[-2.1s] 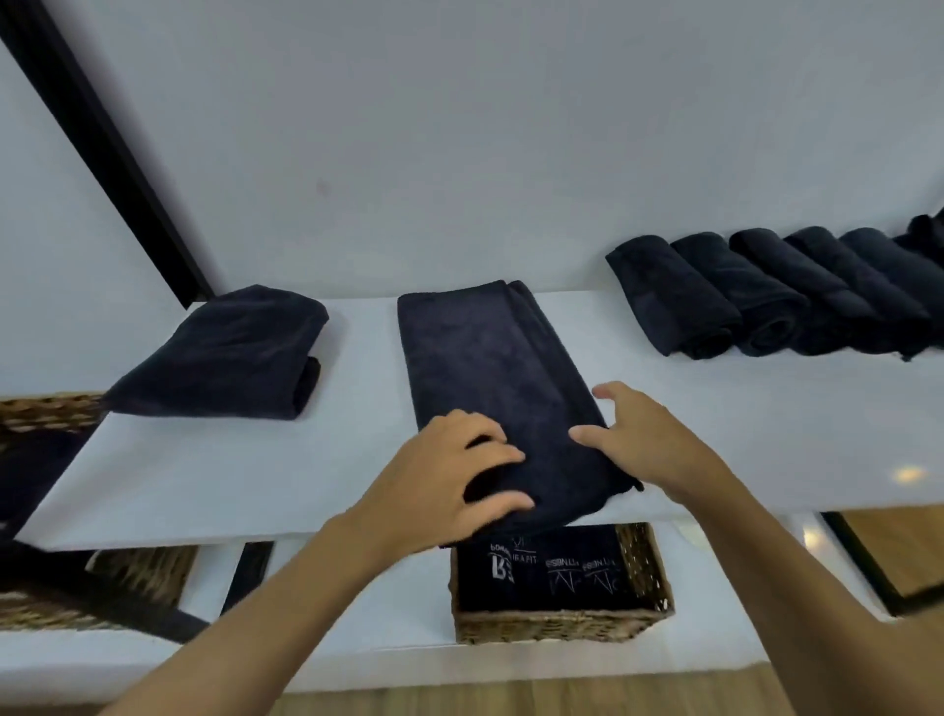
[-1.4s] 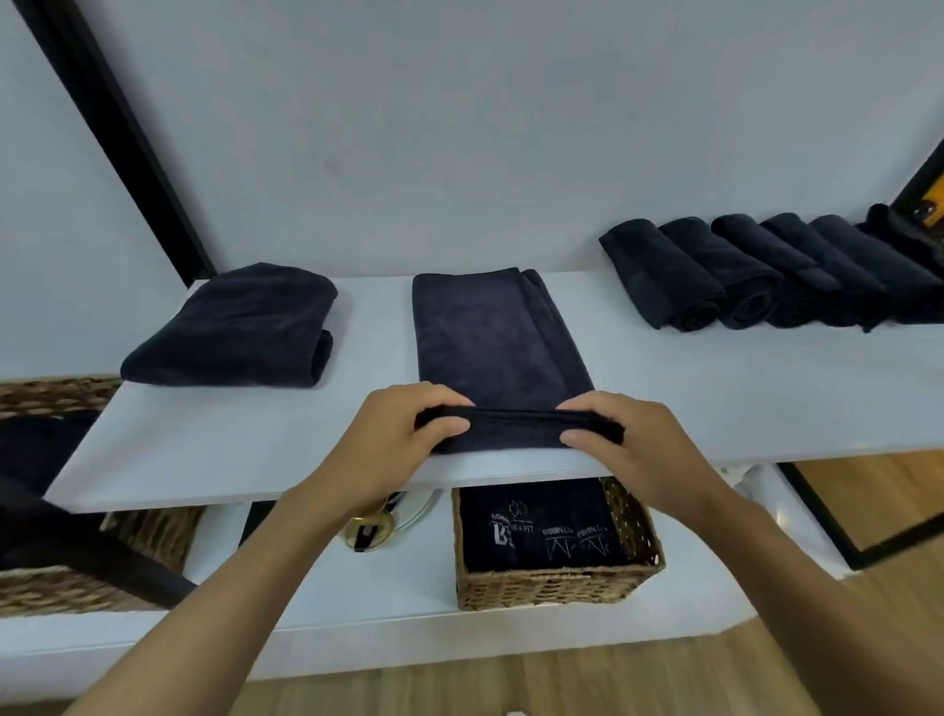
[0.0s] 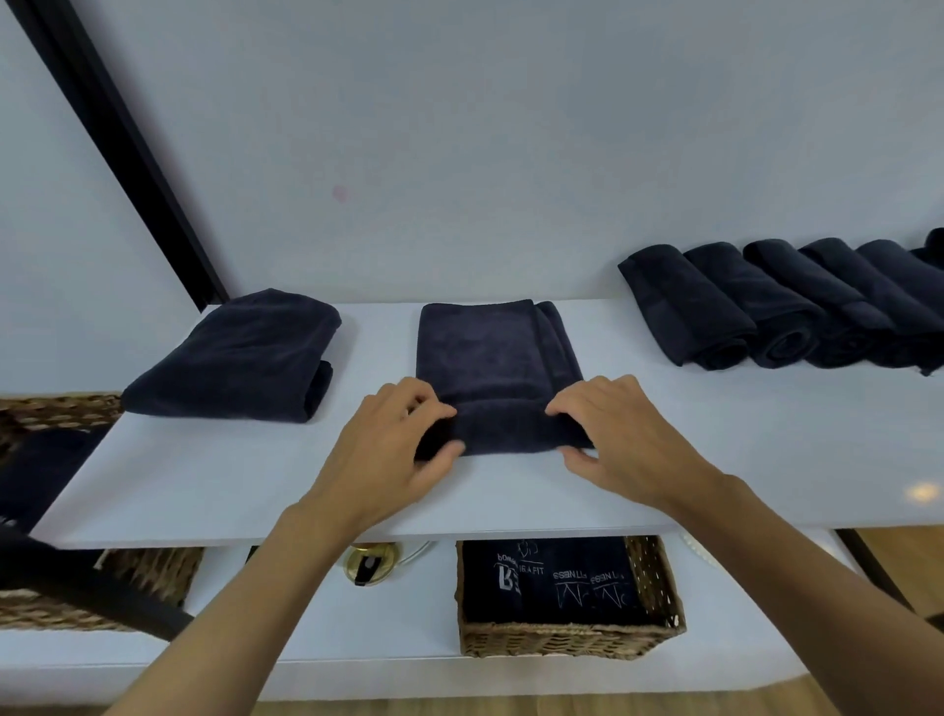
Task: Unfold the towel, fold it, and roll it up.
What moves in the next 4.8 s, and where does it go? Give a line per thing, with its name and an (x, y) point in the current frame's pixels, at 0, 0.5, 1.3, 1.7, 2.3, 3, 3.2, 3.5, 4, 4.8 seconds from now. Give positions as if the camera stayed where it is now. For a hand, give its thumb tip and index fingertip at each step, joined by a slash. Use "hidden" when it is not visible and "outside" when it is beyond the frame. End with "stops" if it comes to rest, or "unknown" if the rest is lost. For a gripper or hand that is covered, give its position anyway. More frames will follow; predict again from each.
dark navy towel: (497, 384) (501, 389) (509, 363) (512, 344) (504, 313) (640, 292) (631, 293) (619, 304) stops
dark navy towel: (243, 360) (243, 360) (243, 360) (243, 360) (243, 360) (243, 360) (243, 360) (243, 360) (241, 352) (407, 274)
left hand: (456, 442)/(451, 415) (445, 384)/(446, 388) (455, 341)/(454, 353) (484, 343)/(465, 332) (475, 298)/(461, 295) (627, 306)/(614, 275) (621, 306)/(618, 306) (531, 324)/(532, 329) (268, 378)/(264, 371) (270, 294)/(262, 300)
right hand: (561, 450)/(551, 416) (562, 400)/(551, 393) (569, 356)/(562, 347) (541, 359)/(544, 341) (509, 332)/(517, 303) (637, 283)/(647, 281) (628, 278)/(647, 278) (534, 281)/(528, 260) (303, 389)/(298, 390) (410, 163)/(416, 164)

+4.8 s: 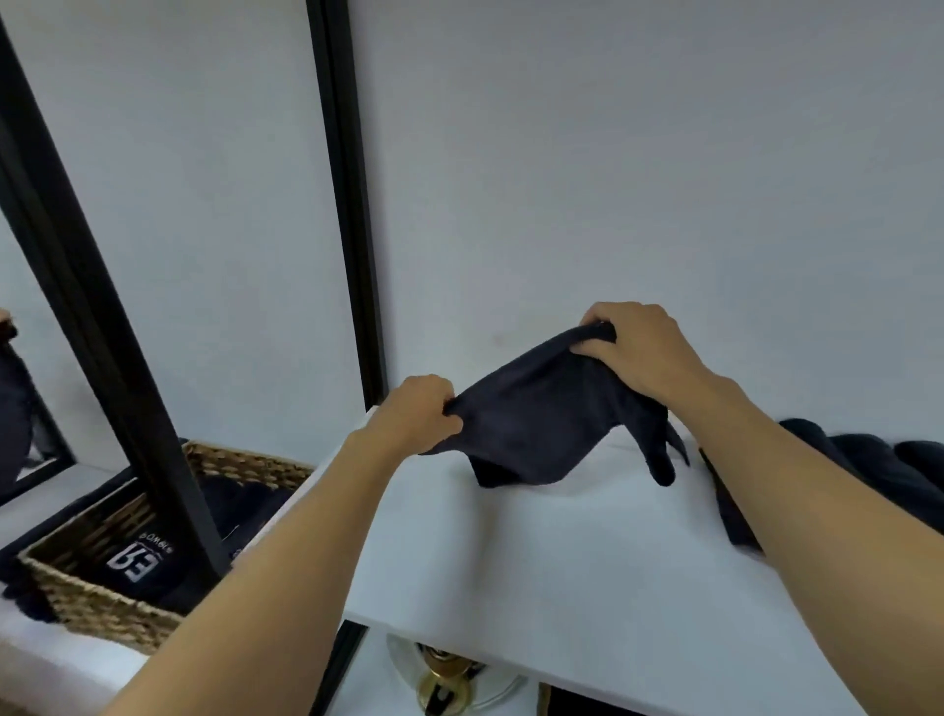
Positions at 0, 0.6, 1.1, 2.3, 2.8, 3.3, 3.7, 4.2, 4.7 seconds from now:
dark navy towel: (546, 413) (582, 343) (552, 524) (544, 531) (543, 526) (533, 532) (534, 515) (546, 341) (590, 345)
left hand: (445, 415)/(440, 418) (458, 283)/(467, 280) (449, 492)/(438, 505) (456, 455)/(452, 434) (432, 445)/(428, 438) (428, 436)/(423, 434) (426, 428)/(430, 425) (406, 244)/(421, 223) (401, 141)/(423, 117)
right hand: (575, 339)/(579, 340) (729, 308)/(718, 299) (701, 514)/(690, 527) (641, 479)/(645, 463) (653, 468)/(667, 470) (617, 475)/(626, 479) (636, 458)/(643, 456) (703, 251)/(695, 252) (749, 149)/(737, 161)

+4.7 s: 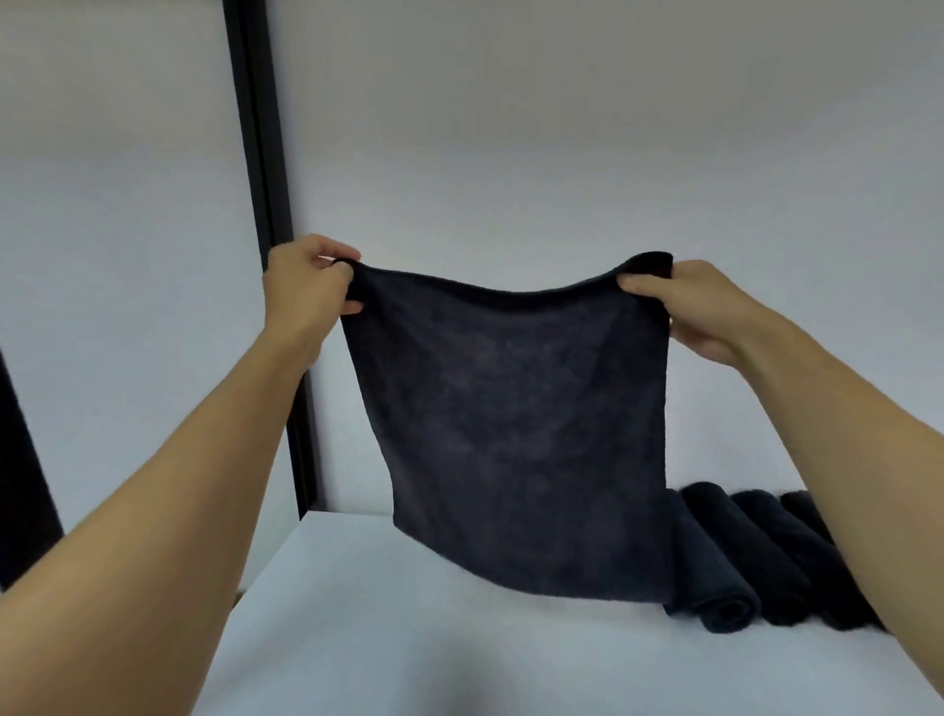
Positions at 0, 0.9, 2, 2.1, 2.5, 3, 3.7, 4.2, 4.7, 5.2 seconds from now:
dark navy towel: (519, 435) (514, 621) (504, 564) (507, 564) (469, 631) (467, 648) (494, 666) (493, 675) (503, 662) (523, 657)
left hand: (338, 273)/(357, 254) (352, 649)/(377, 655) (493, 585)/(485, 536) (482, 607)/(487, 564) (367, 576)/(396, 555) outside/(497, 704) (484, 592)/(484, 610) (470, 546)/(484, 543) (497, 520)/(504, 522) (536, 512)/(526, 508)
right hand: (620, 280)/(613, 286) (644, 649)/(638, 655) (540, 531)/(546, 523) (548, 530)/(565, 531) (538, 644)/(550, 632) (526, 666)/(538, 670) (579, 687)/(617, 703) (585, 654)/(603, 683) (603, 664)/(610, 693) (629, 687)/(634, 702)

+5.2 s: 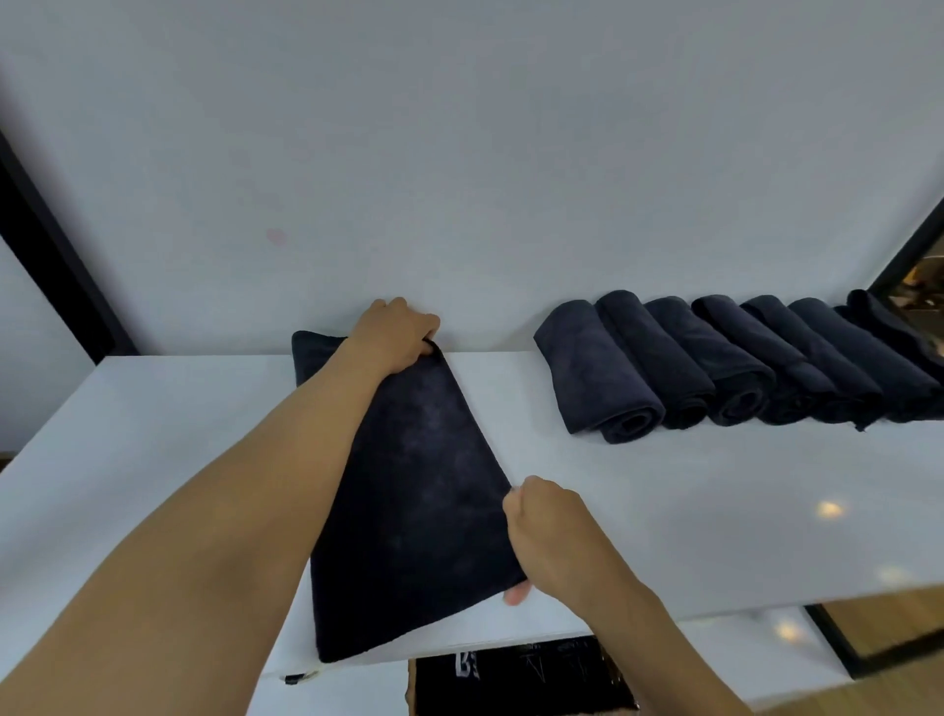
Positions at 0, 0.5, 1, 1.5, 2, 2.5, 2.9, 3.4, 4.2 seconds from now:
dark navy towel: (409, 495) (409, 490) (386, 482) (385, 492) (393, 520) (392, 514) (392, 501) (386, 475) (389, 463)
left hand: (427, 335)/(416, 332) (412, 376)/(381, 354) (392, 421)/(359, 382) (396, 691)/(379, 593) (305, 637)/(312, 625) (320, 582)/(310, 590) (325, 605)/(327, 578) (326, 503)/(322, 515) (337, 467)/(328, 468)
right hand: (524, 515)/(529, 535) (510, 486)/(547, 497) (404, 522)/(391, 461) (421, 576)/(405, 519) (478, 611)/(455, 585) (472, 622)/(467, 575) (472, 561)/(461, 563) (449, 557)/(440, 523) (457, 479)/(439, 470)

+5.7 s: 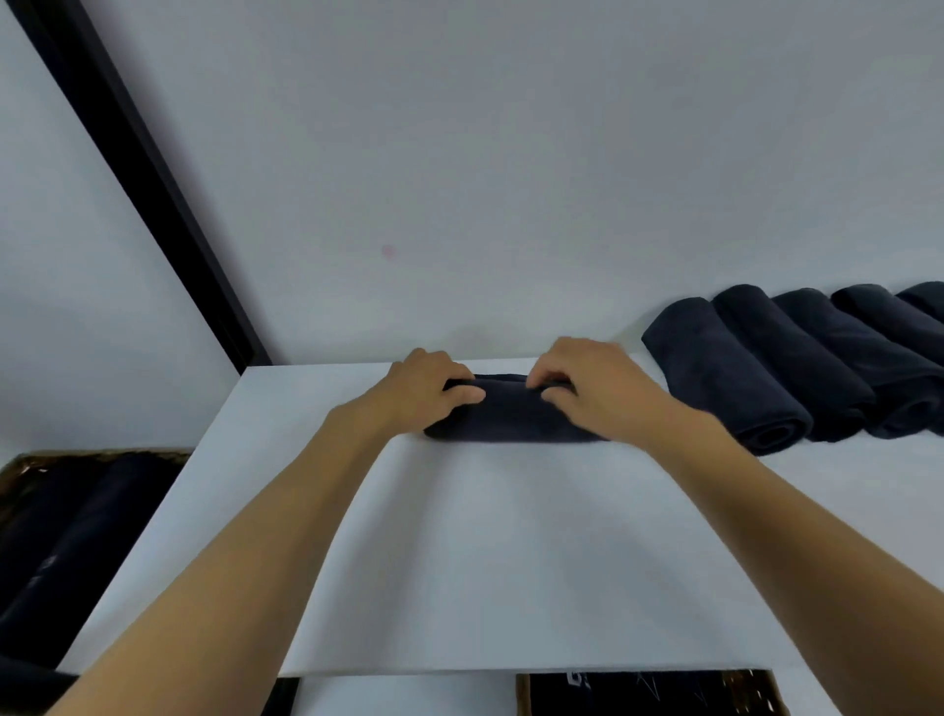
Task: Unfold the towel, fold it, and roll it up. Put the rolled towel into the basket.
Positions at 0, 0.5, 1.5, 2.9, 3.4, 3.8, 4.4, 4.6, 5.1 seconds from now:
dark navy towel: (509, 409) (522, 382) (666, 376) (683, 378) stops
wicker basket with towels: (649, 695) (649, 695) (649, 695) (649, 695) (635, 655) outside hidden hidden outside
left hand: (480, 386)/(474, 399) (487, 385)/(476, 357) (660, 358)/(656, 333) outside outside outside unknown
right hand: (537, 397)/(526, 390) (522, 365)/(512, 359) (671, 342)/(666, 344) outside outside outside unknown

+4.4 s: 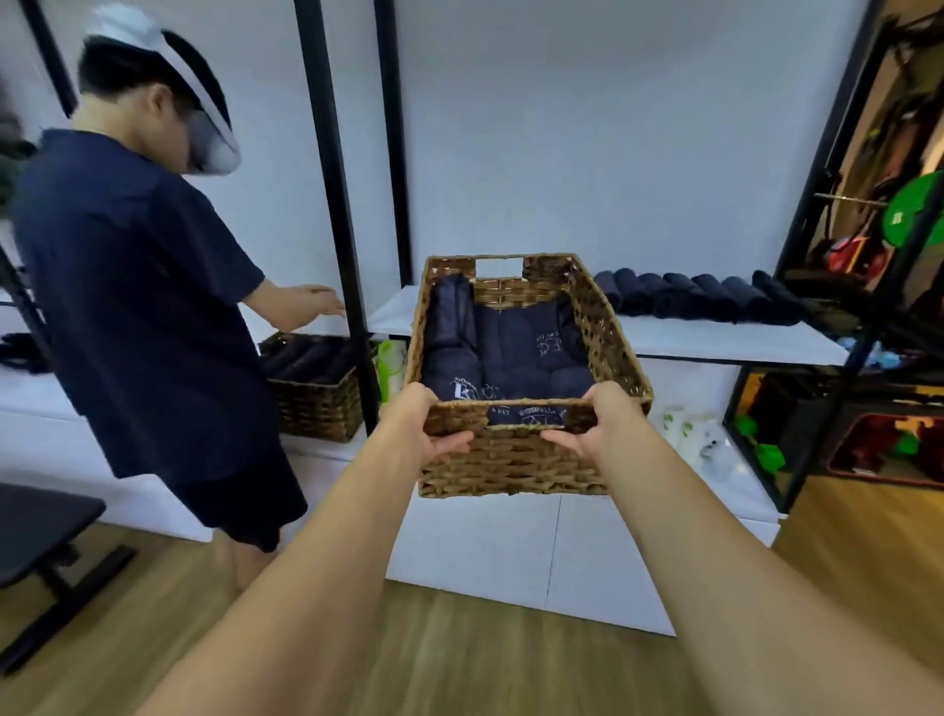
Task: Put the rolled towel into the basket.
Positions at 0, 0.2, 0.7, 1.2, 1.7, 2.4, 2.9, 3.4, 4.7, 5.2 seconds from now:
dark navy towel: (631, 291) (631, 291) (631, 291) (631, 291) (631, 291) (631, 291) (631, 291) (631, 291) (603, 300) (588, 278)
dark navy towel: (608, 291) (608, 291) (608, 291) (608, 291) (608, 291) (581, 281) (557, 193) (483, 244) (483, 254) (483, 254)
wicker basket with towels: (524, 372) (494, 326) (471, 298) (472, 278) stops
left hand: (438, 409)/(440, 408) (414, 350)/(414, 350) (411, 285)/(411, 294) (445, 253)/(429, 261) (578, 221)/(573, 214) (580, 286)/(575, 290) (555, 195)/(552, 197) (484, 258)/(470, 243) (595, 269)/(594, 275) (600, 248)/(578, 254)
right hand: (582, 412)/(593, 396) (546, 350)/(562, 340) (495, 288)/(505, 295) (486, 255)/(490, 275) (583, 274)/(578, 278) (582, 278)/(582, 291) (549, 182)/(547, 201) (474, 243)/(479, 251) (603, 281)/(607, 285) (590, 260)/(592, 267)

